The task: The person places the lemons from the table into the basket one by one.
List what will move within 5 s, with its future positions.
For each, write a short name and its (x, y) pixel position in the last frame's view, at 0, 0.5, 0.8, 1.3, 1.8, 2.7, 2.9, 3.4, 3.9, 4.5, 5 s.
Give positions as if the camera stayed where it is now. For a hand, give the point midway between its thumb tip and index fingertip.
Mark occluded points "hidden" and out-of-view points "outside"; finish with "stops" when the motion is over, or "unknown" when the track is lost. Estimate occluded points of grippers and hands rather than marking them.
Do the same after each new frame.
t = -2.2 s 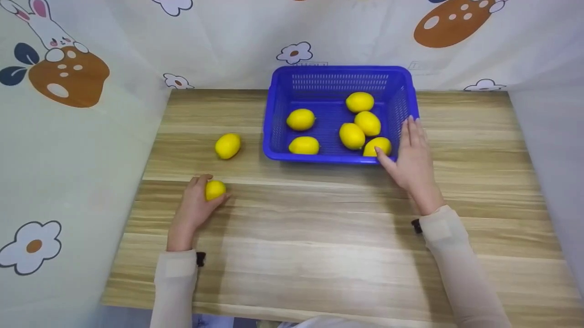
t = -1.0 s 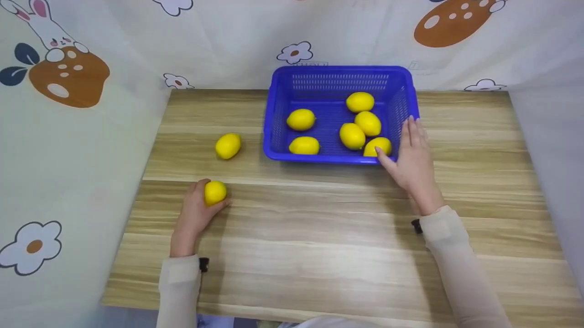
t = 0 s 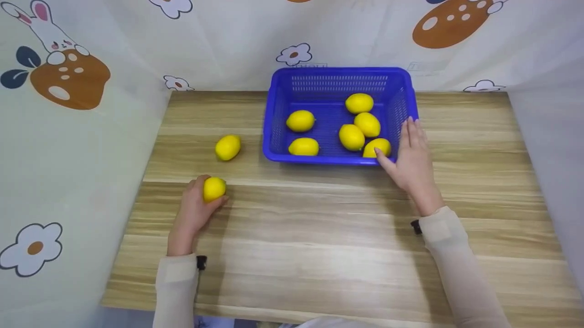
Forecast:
yellow lemon: (214, 189) (215, 185) (216, 182) (219, 175) (224, 166) (244, 143) (249, 137) (266, 124) (279, 118) (293, 110) (306, 105)
left hand: (214, 190) (216, 186) (218, 183) (221, 177) (226, 168) (246, 146) (252, 140) (269, 128) (281, 123) (294, 117) (306, 110)

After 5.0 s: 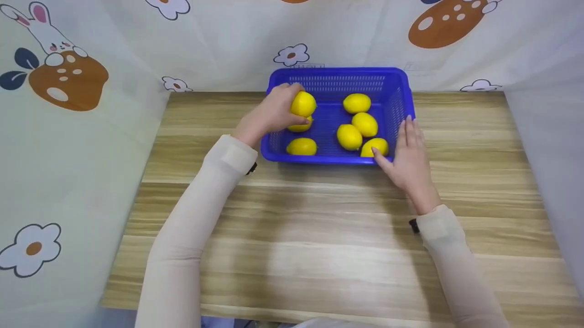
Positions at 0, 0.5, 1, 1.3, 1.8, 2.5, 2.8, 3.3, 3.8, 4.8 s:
yellow lemon: (303, 105) (312, 100) (320, 97) (324, 98) (316, 128) stops
left hand: (303, 110) (312, 103) (320, 102) (324, 102) (320, 102) (311, 112) (307, 115) (292, 121) (275, 124) (247, 138)

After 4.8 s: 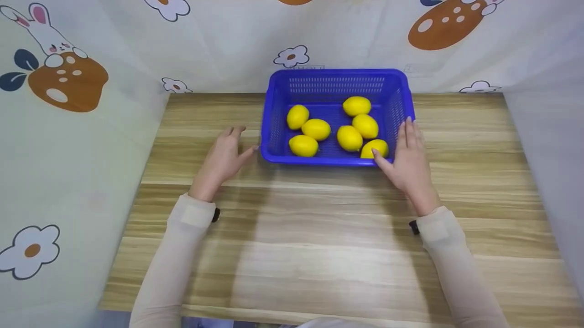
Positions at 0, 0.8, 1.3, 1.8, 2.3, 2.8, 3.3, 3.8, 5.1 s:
yellow lemon: (226, 149) (226, 149) (228, 147) (228, 147) (229, 147) (230, 147) (228, 147) (224, 146) (230, 123)
left hand: (247, 139) (229, 146) (228, 146) (228, 147) (230, 147) (230, 149) (229, 150) (225, 147) (231, 125)

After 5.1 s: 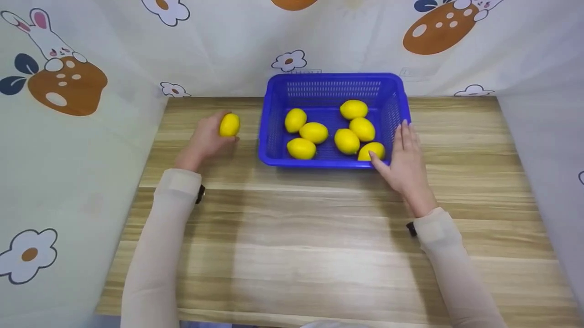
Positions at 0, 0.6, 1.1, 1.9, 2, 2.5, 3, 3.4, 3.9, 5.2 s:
yellow lemon: (229, 126) (242, 112) (249, 104) (266, 89) (269, 87) (281, 83) (298, 81) (311, 81) (323, 81) (323, 118)
left hand: (230, 128) (242, 116) (249, 108) (265, 93) (267, 92) (280, 86) (296, 85) (310, 86) (323, 87) (325, 88)

